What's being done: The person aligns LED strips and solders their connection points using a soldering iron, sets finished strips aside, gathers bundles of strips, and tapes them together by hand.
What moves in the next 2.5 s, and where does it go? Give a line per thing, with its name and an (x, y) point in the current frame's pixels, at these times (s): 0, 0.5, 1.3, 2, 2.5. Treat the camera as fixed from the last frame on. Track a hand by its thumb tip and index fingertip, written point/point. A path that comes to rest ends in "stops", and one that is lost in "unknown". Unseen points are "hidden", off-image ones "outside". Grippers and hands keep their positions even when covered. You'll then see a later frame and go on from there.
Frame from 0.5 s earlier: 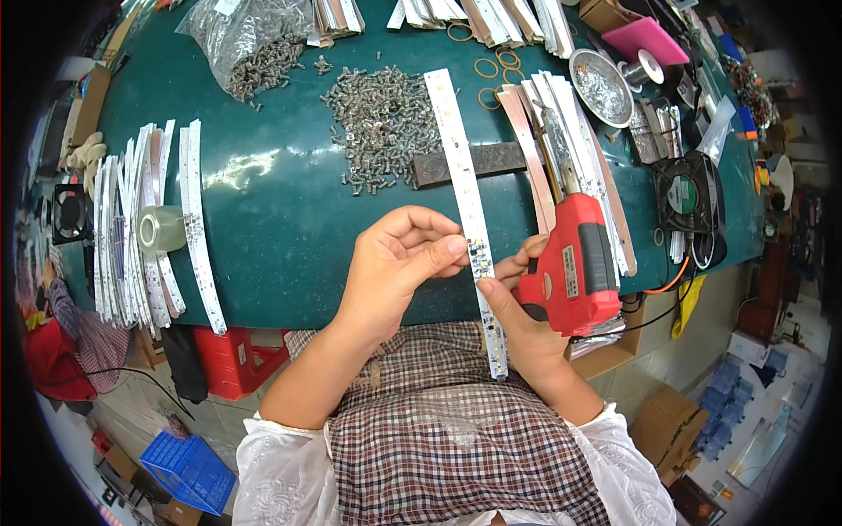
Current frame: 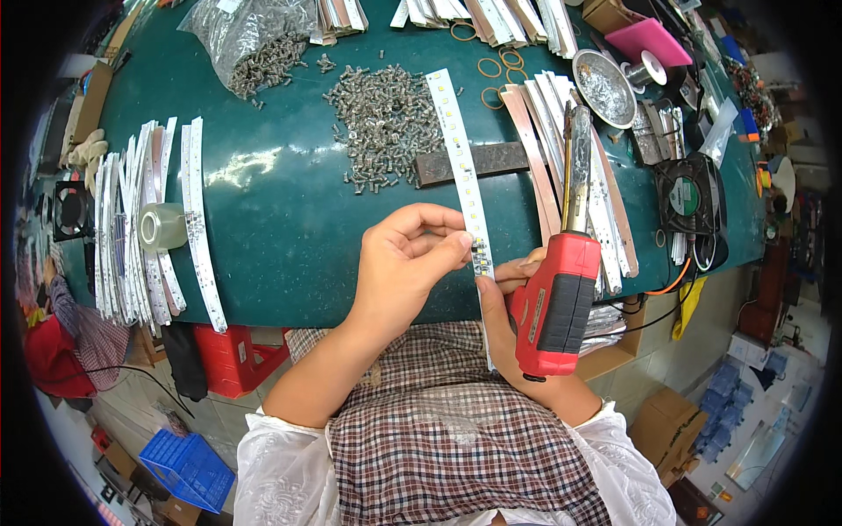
red soldering iron gun: (562, 279) (566, 267) (552, 328) stops
left hand: (464, 235)/(462, 220) (452, 219)/(446, 206) (443, 225)/(448, 207) stops
right hand: (475, 284)/(520, 251) (496, 279)/(532, 254) (519, 354)/(525, 338) stops

